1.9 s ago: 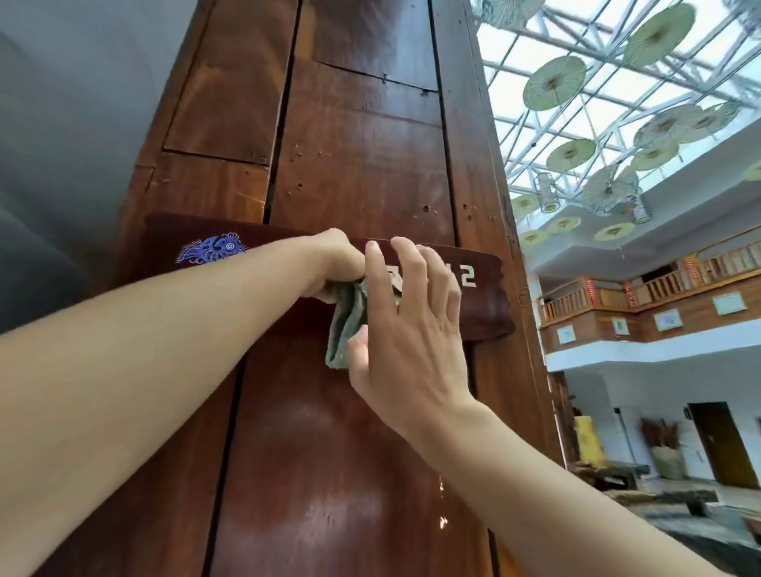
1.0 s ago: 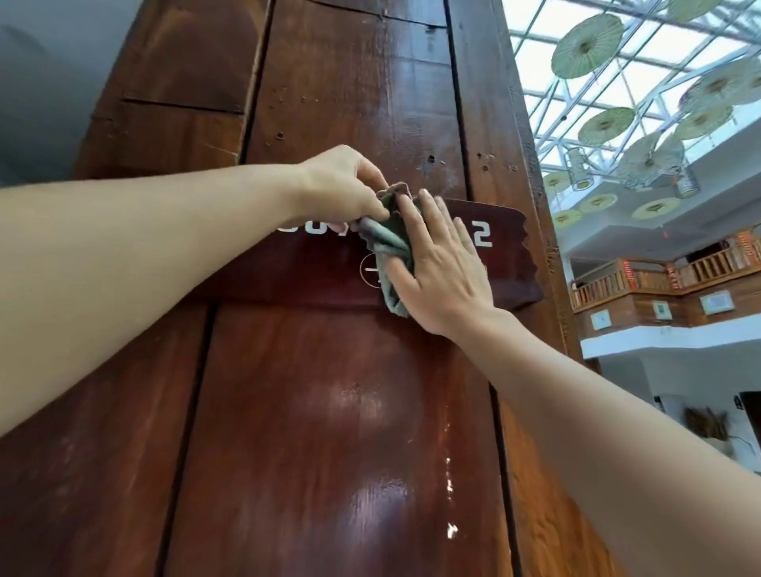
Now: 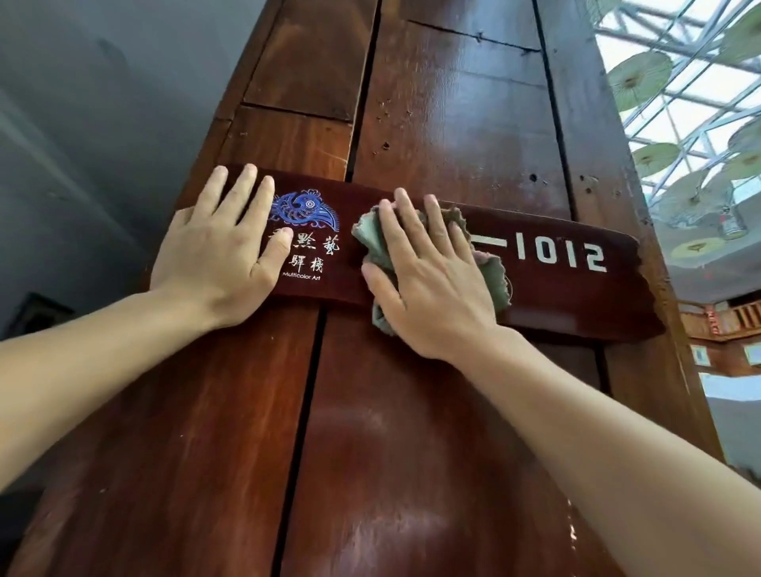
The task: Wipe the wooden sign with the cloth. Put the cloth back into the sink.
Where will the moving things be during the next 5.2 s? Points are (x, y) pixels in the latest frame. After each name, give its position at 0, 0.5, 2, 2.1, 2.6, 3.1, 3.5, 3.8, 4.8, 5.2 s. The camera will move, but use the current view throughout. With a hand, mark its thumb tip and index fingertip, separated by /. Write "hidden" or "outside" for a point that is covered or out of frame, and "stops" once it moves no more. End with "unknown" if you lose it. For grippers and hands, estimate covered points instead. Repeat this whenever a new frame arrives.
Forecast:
green cleaning cloth: (430, 264) (383, 280) (502, 233) (498, 254) (624, 306) (576, 530) outside hidden hidden hidden
left hand: (284, 227)/(262, 177) (260, 247)/(242, 198) (277, 370)/(182, 307) (289, 366)/(189, 311) (370, 420)/(288, 354) (578, 498)/(570, 510) outside unknown
right hand: (373, 265)/(389, 206) (332, 294)/(326, 231) (442, 209)/(469, 175) (440, 226)/(481, 196) (588, 288)/(607, 255) outside/(545, 457) unknown

